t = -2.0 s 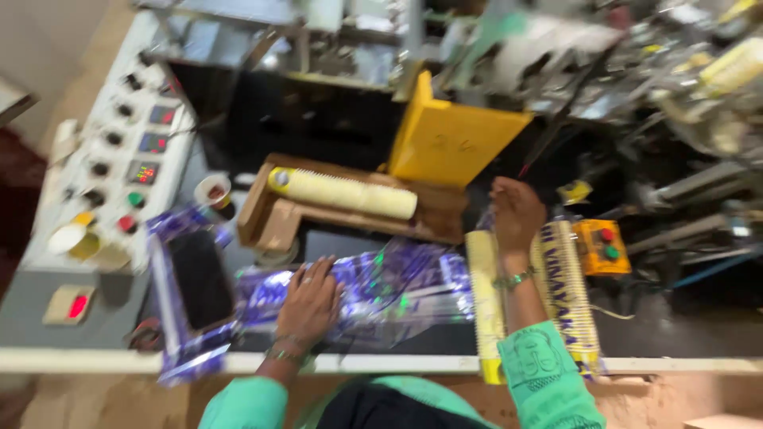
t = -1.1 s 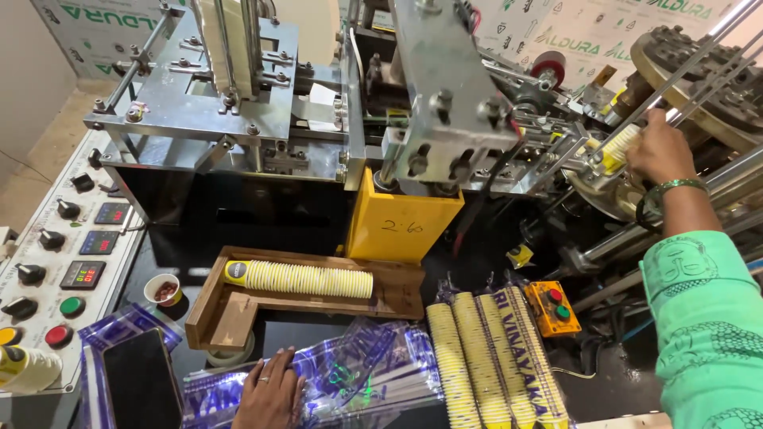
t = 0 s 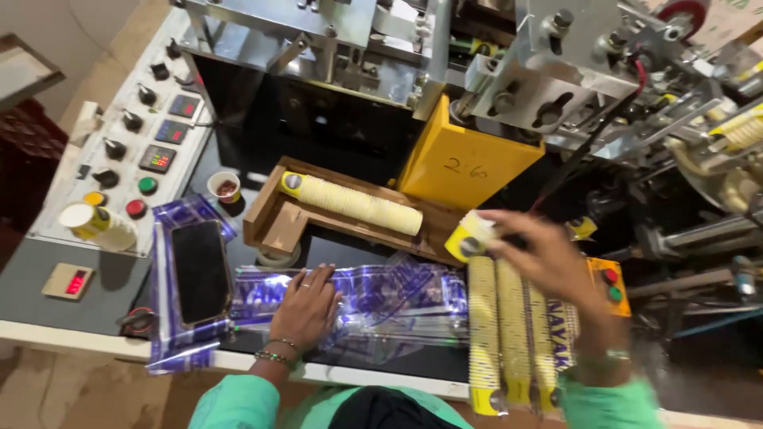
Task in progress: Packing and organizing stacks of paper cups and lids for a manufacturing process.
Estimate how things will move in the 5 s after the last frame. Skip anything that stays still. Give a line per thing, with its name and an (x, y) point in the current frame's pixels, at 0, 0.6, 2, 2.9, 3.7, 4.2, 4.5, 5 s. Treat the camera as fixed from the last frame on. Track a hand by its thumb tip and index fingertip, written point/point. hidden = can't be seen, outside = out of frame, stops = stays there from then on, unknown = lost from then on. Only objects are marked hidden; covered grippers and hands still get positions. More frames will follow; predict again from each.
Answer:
long stack of yellow paper cups: (352, 204) (358, 210) (344, 231) (377, 345) (350, 414) (363, 412) (346, 411) (372, 399)
short stack of yellow paper cups: (472, 236) (434, 232) (454, 248) stops
clear plastic sleeve with purple print: (364, 298) (364, 298) (364, 298) (337, 304) (378, 281) (390, 346) (377, 371) (371, 354)
left hand: (337, 296)/(327, 289) (341, 299)/(332, 292) (351, 300)/(342, 291) (344, 293)/(340, 273) (386, 252)/(378, 238) outside (327, 361)/(319, 321) (364, 367)/(363, 365)
right hand: (501, 247)/(494, 213) (425, 233)/(431, 224) (396, 241)/(368, 225) (369, 272)/(332, 275) (357, 315)/(378, 265) outside/(379, 395) outside/(355, 399) outside/(388, 375)

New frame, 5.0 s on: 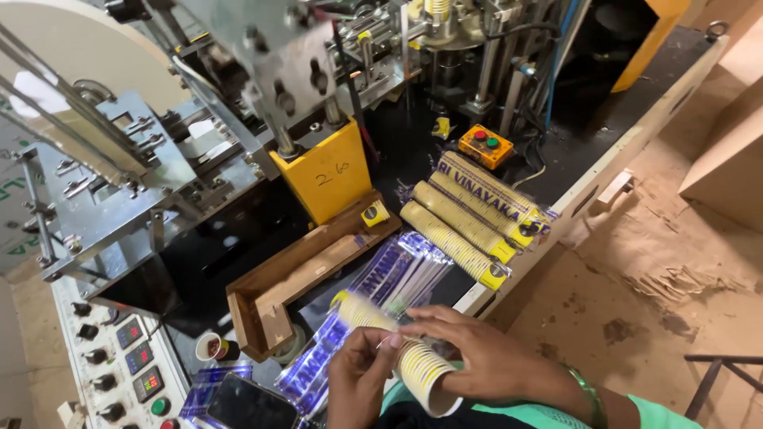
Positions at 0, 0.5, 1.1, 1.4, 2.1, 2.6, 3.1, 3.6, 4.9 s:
long stack of yellow paper cups: (396, 348) (450, 328) (472, 337) (427, 243) (432, 380) (449, 384) (468, 343) (457, 236) (486, 204)
clear plastic sleeve with purple print: (376, 324) (440, 318) (463, 336) (427, 250) (410, 379) (433, 377) (466, 335) (457, 236) (486, 204)
left hand: (394, 340)/(395, 340) (483, 372)/(431, 290) (387, 336)/(384, 302) (341, 341)/(342, 326) (413, 382)/(407, 364) (411, 358)/(404, 378) (483, 388)/(434, 319) (476, 234)/(462, 233) (480, 244)/(443, 238)
right hand: (441, 382)/(405, 327) (436, 319)/(443, 315) (424, 281)/(407, 284) (393, 345)/(391, 341) (430, 356)/(407, 349) (438, 364)/(414, 344) (484, 279)/(476, 275) (555, 217)/(555, 212) (536, 186)/(532, 180)

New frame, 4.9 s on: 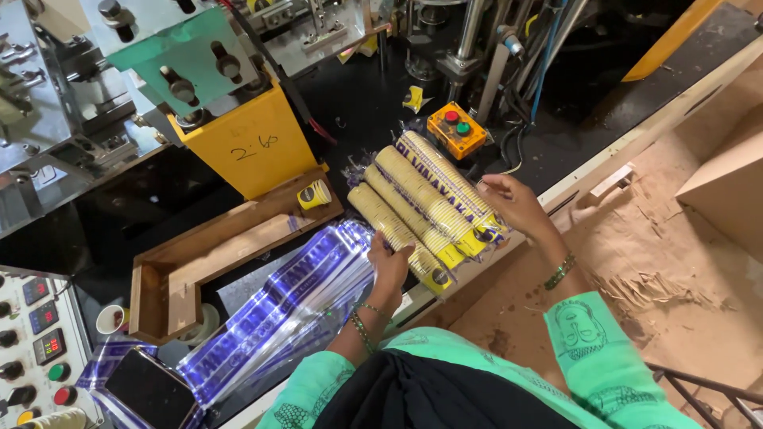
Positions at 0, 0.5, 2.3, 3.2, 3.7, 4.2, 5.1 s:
short stack of yellow paper cups: (314, 194) (314, 194) (314, 194) (220, 223) (169, 239) stops
medium stack of yellow paper cups: hidden hidden outside outside outside (284, 11) (222, 216)
left hand: (414, 244)/(381, 230) (413, 249)/(382, 230) (306, 365)/(301, 350) unknown
right hand: (482, 190)/(484, 181) (436, 228)/(462, 166) (324, 225)/(350, 193) outside outside (300, 66)/outside (289, 253)/(290, 244)

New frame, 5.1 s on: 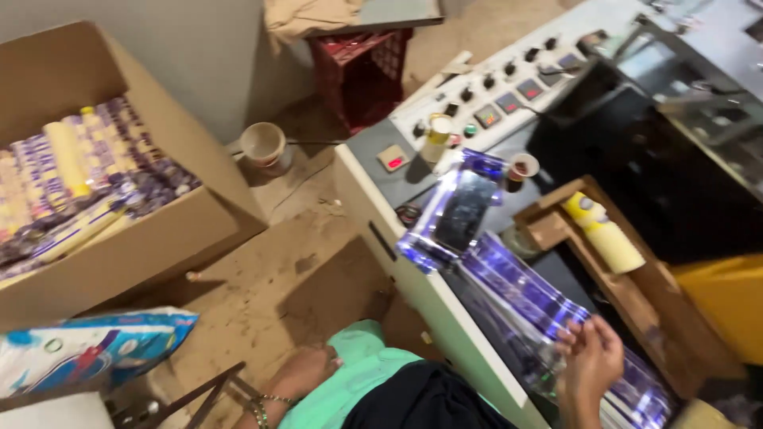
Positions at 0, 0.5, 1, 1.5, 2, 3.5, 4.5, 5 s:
beige cloth: (312, 17) (312, 17) (312, 17) (312, 17) (300, 14) outside outside outside
left hand: (339, 363)/(333, 361) (323, 285)/(327, 273) (260, 205)/(262, 198) (243, 124)/(248, 118) (335, 40)/(341, 41) outside outside outside
right hand: (589, 325)/(594, 320) (430, 278)/(432, 274) (310, 163)/(310, 158) (286, 82)/(292, 85) (328, 103)/(334, 112) (323, 23)/(349, 26) (321, 20)/(351, 17) (326, 14)/(352, 10)

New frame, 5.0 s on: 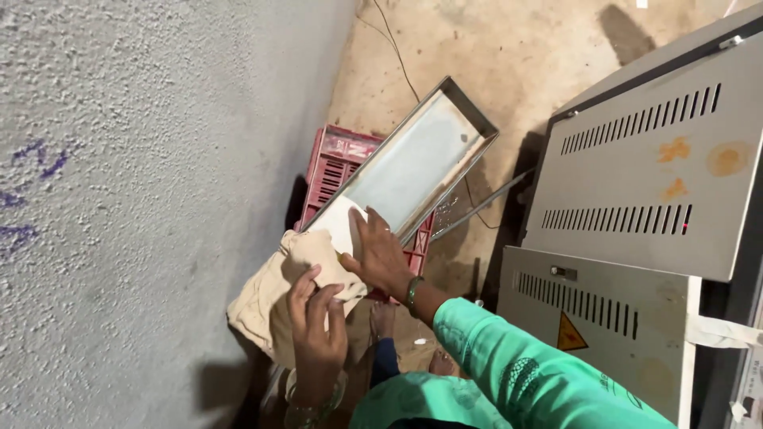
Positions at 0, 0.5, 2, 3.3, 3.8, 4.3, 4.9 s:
beige cloth: (292, 292) (296, 290) (259, 344) stops
stack of white paper cup blanks: (340, 226) (341, 217) outside hidden hidden outside outside
left hand: (337, 301)/(340, 286) (321, 321)/(320, 308) outside/(410, 421) unknown
right hand: (342, 256)/(360, 204) (346, 250)/(356, 217) outside/(406, 415) (333, 375)/(327, 367) outside outside outside

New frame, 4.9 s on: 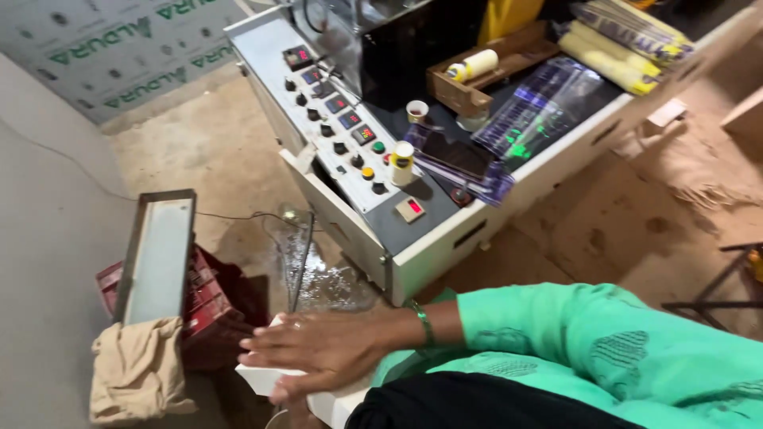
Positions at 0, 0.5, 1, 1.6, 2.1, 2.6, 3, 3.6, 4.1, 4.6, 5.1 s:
stack of white paper cup blanks: (304, 379) (330, 303) (491, 255) (581, 205) (605, 157) (510, 128) (502, 120) (532, 107) stops
thin bunch of white paper cup blanks: hidden hidden hidden hidden hidden hidden hidden hidden hidden (583, 132) (588, 74)
left hand: (268, 371)/(304, 338) (303, 310)/(319, 283) (495, 240)/(518, 221) (599, 165)/(608, 175) (618, 114)/(623, 133) (524, 90)/(524, 103) (524, 87)/(523, 106) (557, 109)/(545, 93) (544, 93)/(537, 83) (568, 144)/(561, 136) (560, 105)/(554, 80)
right hand: (290, 402)/(250, 360) (456, 304)/(448, 290) (569, 315)/(565, 315) (687, 200)/(669, 172) (642, 131)/(625, 130) (609, 167)/(601, 166) (618, 144)/(610, 145) (598, 79)/(583, 63) (580, 87)/(567, 61) (600, 131)/(582, 114) (607, 89)/(602, 76)

